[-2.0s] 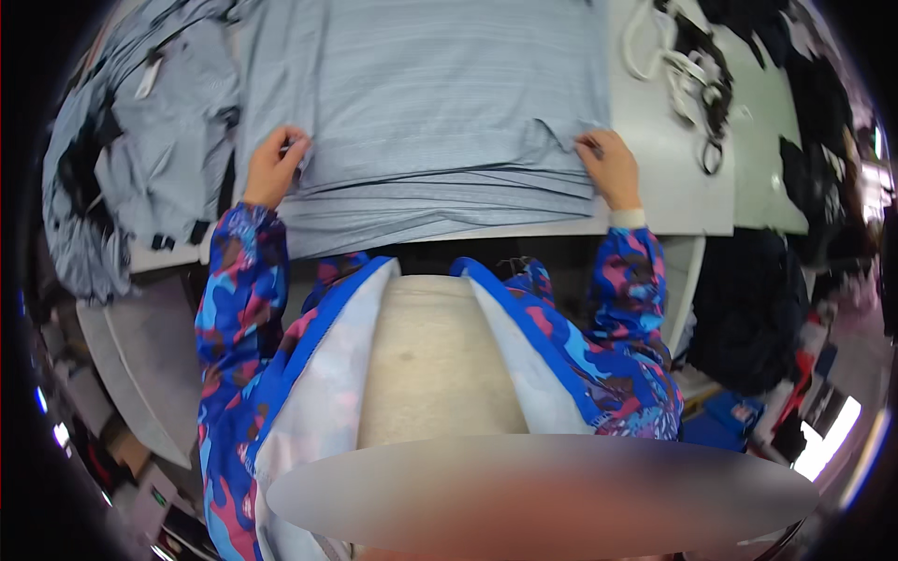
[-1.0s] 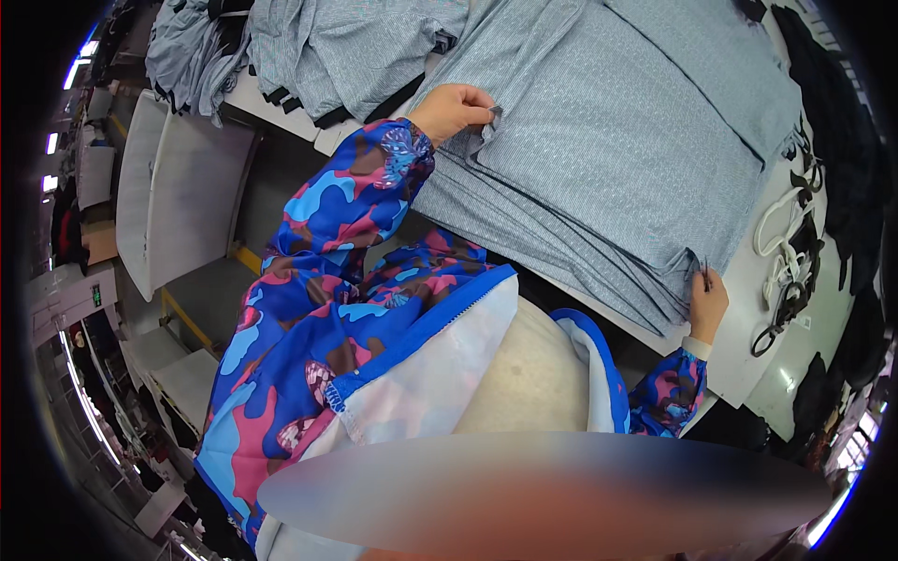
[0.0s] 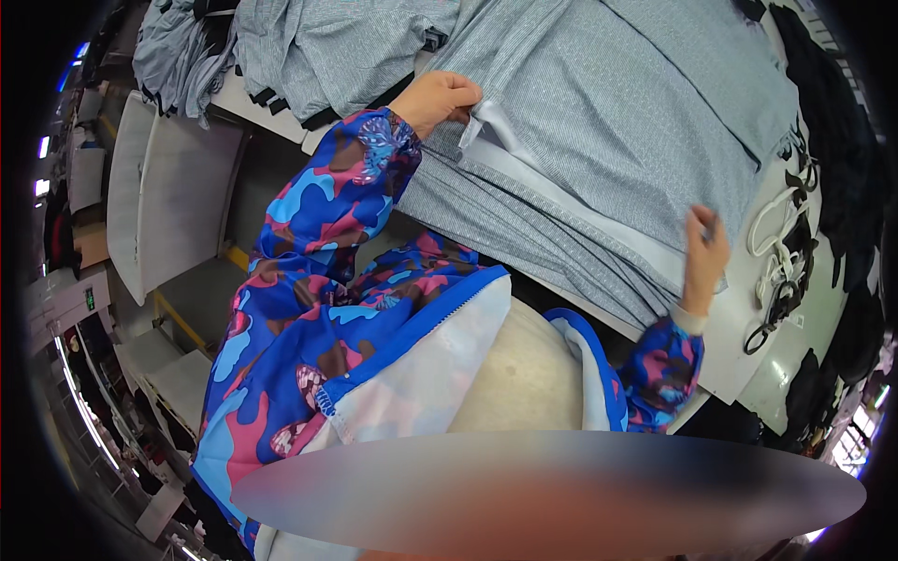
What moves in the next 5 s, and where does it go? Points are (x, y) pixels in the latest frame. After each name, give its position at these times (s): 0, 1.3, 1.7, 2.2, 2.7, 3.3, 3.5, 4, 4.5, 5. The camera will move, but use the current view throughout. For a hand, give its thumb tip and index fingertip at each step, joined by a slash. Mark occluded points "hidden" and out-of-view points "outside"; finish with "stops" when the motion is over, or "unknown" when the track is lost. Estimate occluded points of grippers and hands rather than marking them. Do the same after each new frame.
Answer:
small metal thread snips: (709, 229) (564, 119) (568, 120) (571, 123) (570, 124) (557, 141) (556, 150) (551, 137) (565, 167) (549, 156)
grey polo shirt: (610, 140) (628, 139) (628, 138) (628, 139) (626, 138) (628, 135) (630, 134) (630, 135) (634, 136) (637, 131)
left hand: (483, 90)/(484, 97) (519, 123)/(516, 124) (518, 121)/(516, 124) (519, 123)/(519, 126) (523, 126)/(520, 127) (516, 112)/(520, 119) (518, 113)/(523, 119) (523, 118)/(532, 126) (506, 103)/(514, 109) (497, 97)/(505, 100)
right hand: (693, 216)/(697, 208) (537, 122)/(540, 124) (541, 123)/(541, 127) (542, 127)/(542, 130) (543, 129)/(543, 130) (549, 142)/(559, 131) (537, 147)/(553, 137) (530, 132)/(547, 125) (543, 162)/(554, 154) (527, 151)/(538, 142)

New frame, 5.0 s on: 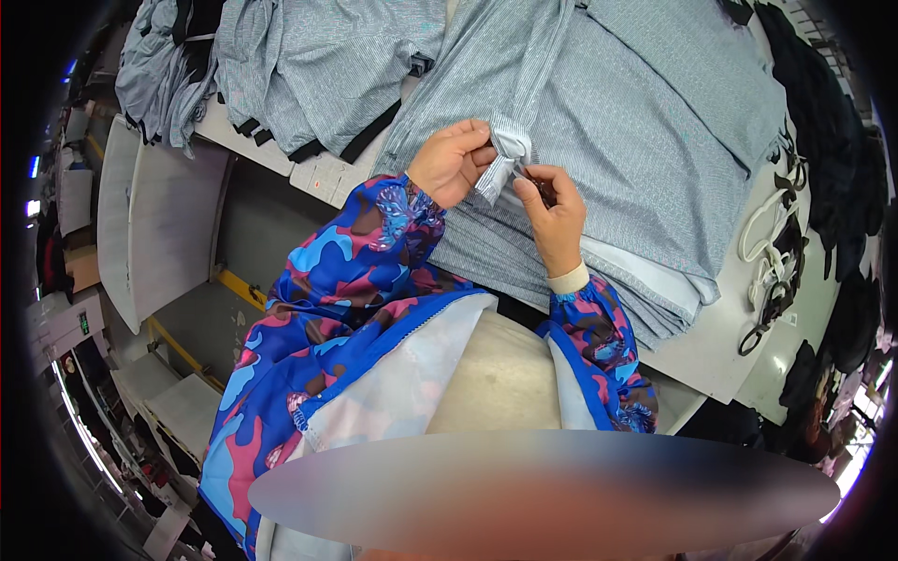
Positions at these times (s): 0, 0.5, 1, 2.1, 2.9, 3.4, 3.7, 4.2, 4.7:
small metal thread snips: (540, 187) (538, 179) (607, 208) (713, 304) (715, 296) (708, 321) (693, 306) (686, 305) (710, 322)
grey polo shirt: (629, 157) (626, 157) (621, 158) (621, 156) (634, 159) (630, 166) (623, 161) (623, 168) (635, 175)
left hand: (485, 126)/(494, 129) (487, 130)/(494, 134) (482, 125)/(487, 130) (429, 109)/(437, 87) (699, 286)/(702, 277) (678, 291)/(677, 284) (684, 292)/(681, 284) (682, 303)/(677, 298) (506, 239)/(492, 220)
right hand: (517, 183)/(528, 171) (518, 178)/(526, 172) (604, 209)/(606, 198) (703, 298)/(702, 300) (712, 291)/(702, 295) (714, 325)/(700, 319) (698, 314)/(685, 319) (690, 306)/(679, 317) (705, 317)/(696, 314)

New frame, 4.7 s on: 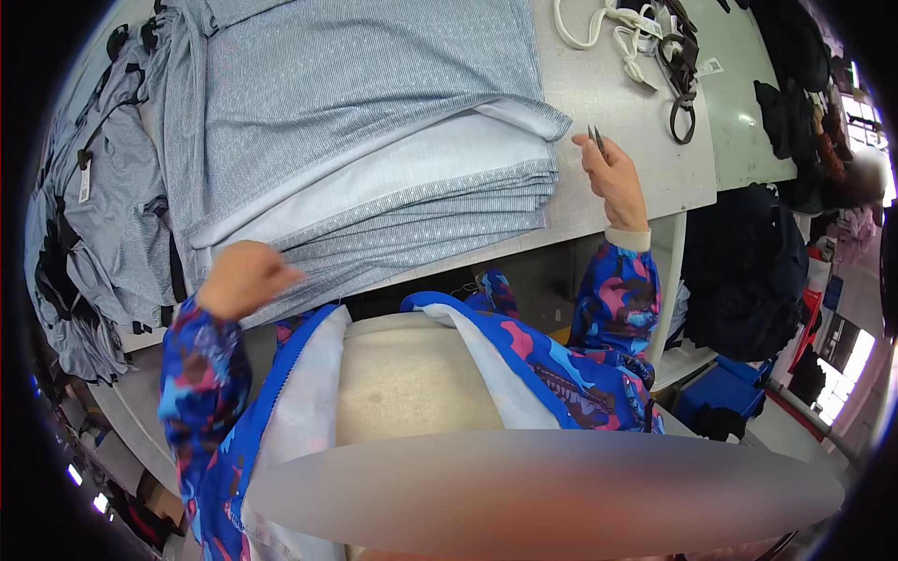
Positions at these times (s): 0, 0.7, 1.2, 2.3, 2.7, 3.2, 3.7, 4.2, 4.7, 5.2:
small metal thread snips: (598, 143) (595, 103) outside (556, 132) (554, 145) (557, 157) (585, 118) (575, 98) (462, 135) (309, 212)
grey polo shirt: (358, 91) (346, 103) (339, 105) hidden hidden hidden hidden hidden hidden hidden
grey polo shirt: (246, 10) (246, 10) outside (322, 124) (319, 138) (272, 149) (256, 161) (254, 154) (307, 80) (257, 93)
left hand: (286, 269)/(268, 263) (186, 273)/(187, 268) (228, 253)/(214, 223) (299, 182)/(283, 145) (171, 242)/(176, 229) (186, 259)/(185, 235) (182, 234)/(188, 232) (159, 219)/(173, 214) (169, 242)/(165, 215) (214, 284)/(213, 280)
right hand: (583, 143)/(573, 147) (582, 106)/(575, 99) outside (533, 134)/(540, 127) (539, 151)/(539, 136) (544, 166)/(539, 147) (568, 120)/(570, 128) (562, 94)/(563, 114) (592, 88)/(597, 97) (310, 219)/(309, 198)

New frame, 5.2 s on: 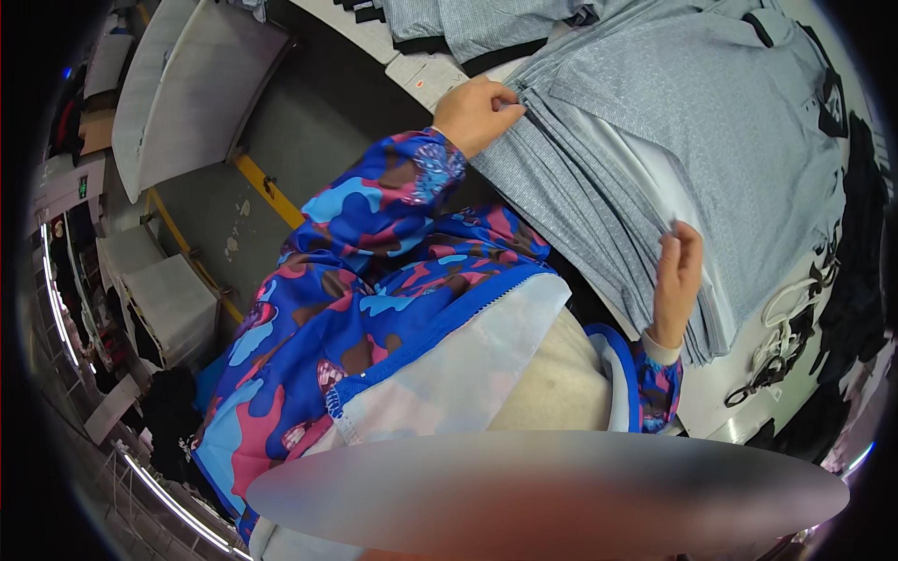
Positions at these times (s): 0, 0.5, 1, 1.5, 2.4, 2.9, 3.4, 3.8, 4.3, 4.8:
small metal thread snips: (671, 233) (590, 177) (538, 132) (537, 130) (595, 164) (621, 126) (633, 126) (619, 139) (607, 140) (619, 130)
grey polo shirt: (723, 140) (717, 129) (715, 130) (713, 125) (718, 127) (720, 131) (729, 132) (737, 132) (733, 129) (741, 137)
left hand: (515, 110)/(509, 103) (513, 107)/(509, 105) (518, 115)/(516, 114) (518, 122)/(515, 121) (533, 111)/(533, 102) (572, 115)/(569, 114) (577, 112)/(579, 103) (593, 125)/(588, 113) (572, 119)/(569, 112) (579, 114)/(610, 90)
right hand: (672, 240)/(676, 226) (597, 179)/(588, 180) (544, 134)/(528, 146) (541, 127)/(527, 138) (571, 159)/(582, 151) (599, 127)/(601, 125) (607, 129)/(608, 128) (593, 128)/(601, 124) (586, 127)/(594, 124) (597, 131)/(598, 126)

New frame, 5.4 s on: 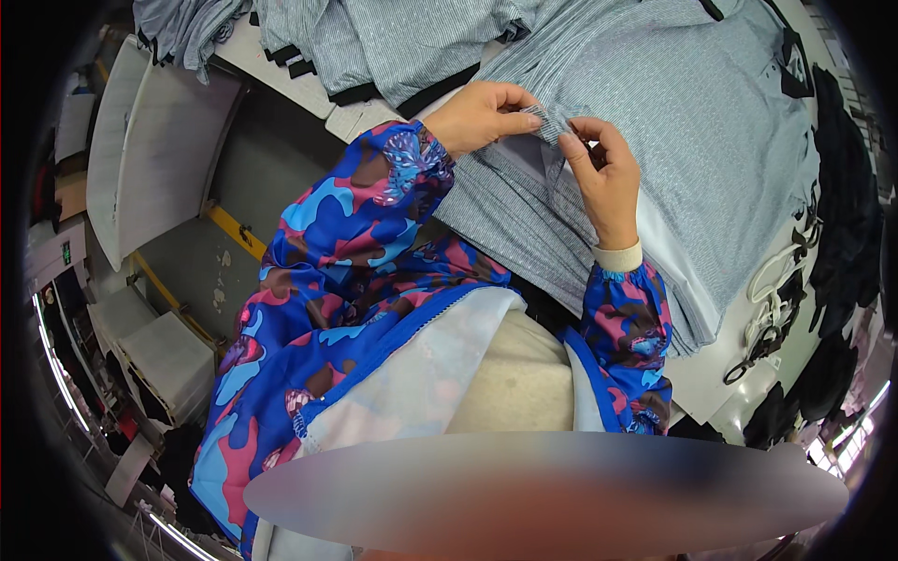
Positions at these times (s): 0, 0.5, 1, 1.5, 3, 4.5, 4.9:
small metal thread snips: (584, 143) (578, 143) (570, 136) (567, 138) (569, 144) (632, 228) (688, 309)
grey polo shirt: (688, 133) (706, 136) (718, 133) (724, 136) (734, 142) (606, 116) (623, 135)
left hand: (539, 121)/(543, 115) (538, 128)/(545, 127) (535, 130)/(543, 135) (537, 136)/(543, 141) (536, 139)/(542, 145) (400, 111)/(414, 102) (479, 109)/(489, 85)
right hand: (565, 137)/(576, 127) (557, 145)/(566, 129) (555, 140)/(564, 124) (554, 143)/(561, 130) (555, 150)/(562, 136) (614, 217)/(624, 206) (680, 295)/(677, 295)

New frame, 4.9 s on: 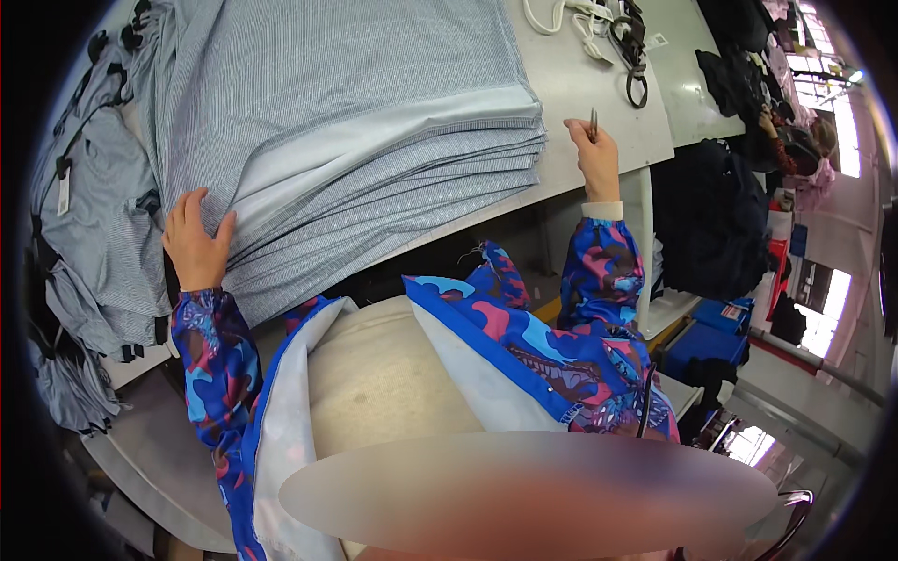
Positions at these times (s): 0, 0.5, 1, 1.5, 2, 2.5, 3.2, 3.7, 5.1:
small metal thread snips: (593, 126) (536, 97) (535, 84) (489, 32) outside outside outside (416, 75) (320, 128)
grey polo shirt: (337, 70) (330, 63) (288, 88) (314, 60) (314, 56) (248, 34) (289, 17) stops
stack of grey polo shirts: (386, 203) (386, 203) (386, 203) (315, 130) (302, 94) (272, 24) (293, 69) stops
left hand: (222, 217)/(202, 192) (167, 255)/(163, 235) (151, 225)/(142, 229) (244, 217)/(226, 215) (463, 257)/(456, 249) (448, 155)/(444, 155) (193, 81)/(163, 69) (235, 218)/(222, 170) (248, 164)/(241, 128)
right hand: (572, 123)/(569, 124) (519, 104)/(518, 100) (520, 85)/(531, 77) (502, 62)/(525, 53) outside outside outside (394, 76)/(400, 66) (303, 157)/(311, 150)

